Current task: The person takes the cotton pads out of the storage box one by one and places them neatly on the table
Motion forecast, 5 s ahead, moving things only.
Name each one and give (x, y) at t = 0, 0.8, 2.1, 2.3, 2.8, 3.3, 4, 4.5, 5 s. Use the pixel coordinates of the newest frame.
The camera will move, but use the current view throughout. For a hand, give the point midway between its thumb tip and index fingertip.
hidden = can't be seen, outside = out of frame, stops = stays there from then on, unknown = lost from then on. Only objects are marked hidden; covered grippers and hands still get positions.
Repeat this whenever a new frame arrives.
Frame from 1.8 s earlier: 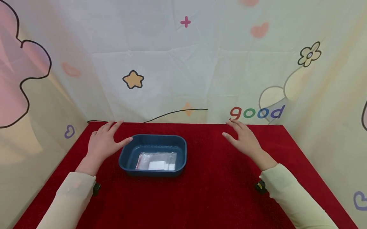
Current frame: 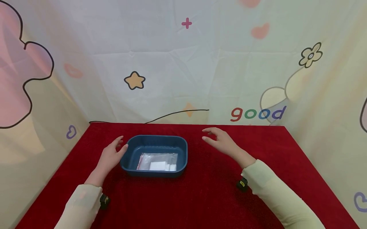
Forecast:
right hand: (204, 134) (193, 134) (178, 132) (175, 133) (167, 135) (163, 137) (162, 145) (161, 150) (159, 153)

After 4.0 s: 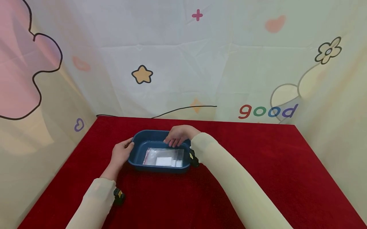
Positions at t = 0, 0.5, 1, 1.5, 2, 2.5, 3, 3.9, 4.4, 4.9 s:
small clear zip bag with white cotton pad: (162, 158) (162, 158) (160, 158) (157, 158) (157, 156) (156, 154) (156, 149) (162, 136) (172, 133) (180, 131)
right hand: (168, 141) (167, 146) (165, 149) (164, 149) (163, 147) (163, 145) (164, 140) (173, 130) (183, 128) (192, 128)

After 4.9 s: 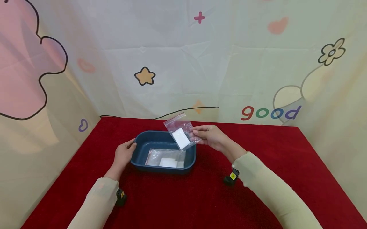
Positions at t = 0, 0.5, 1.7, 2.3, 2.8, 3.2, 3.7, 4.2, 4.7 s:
small clear zip bag with white cotton pad: (182, 132) (193, 136) (211, 151) (210, 157) stops
right hand: (193, 129) (202, 135) (218, 151) (215, 156) (217, 160) (220, 161) stops

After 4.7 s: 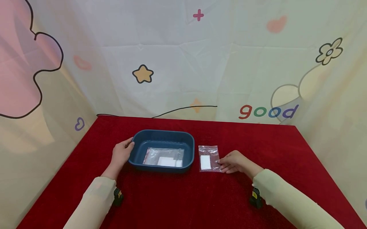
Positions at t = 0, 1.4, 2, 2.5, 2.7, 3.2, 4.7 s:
right hand: (217, 161) (217, 143) (208, 136) (198, 133) (193, 133) (182, 134) (170, 139)

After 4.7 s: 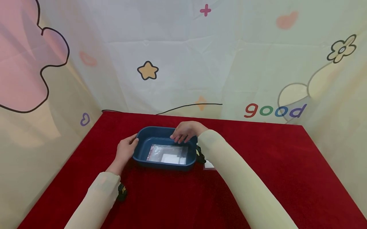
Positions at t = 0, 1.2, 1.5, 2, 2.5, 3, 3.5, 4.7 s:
larger clear zip bag with white cotton pad: (166, 155) (166, 155) (165, 154) (163, 152) (161, 149) (162, 146) (163, 143) (175, 136)
right hand: (174, 137) (174, 146) (175, 146) (174, 143) (172, 140) (172, 136) (173, 134) (188, 130)

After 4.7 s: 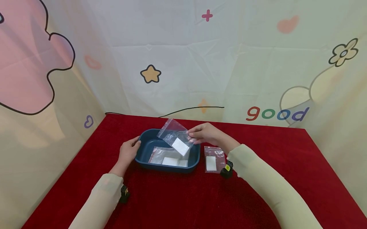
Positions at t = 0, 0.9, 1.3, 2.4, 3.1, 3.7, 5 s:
larger clear zip bag with white cotton pad: (177, 138) (195, 138) (209, 142) (231, 153) (235, 157) (237, 161) (237, 162)
right hand: (190, 133) (207, 139) (219, 143) (238, 155) (243, 159) (245, 163) (246, 166)

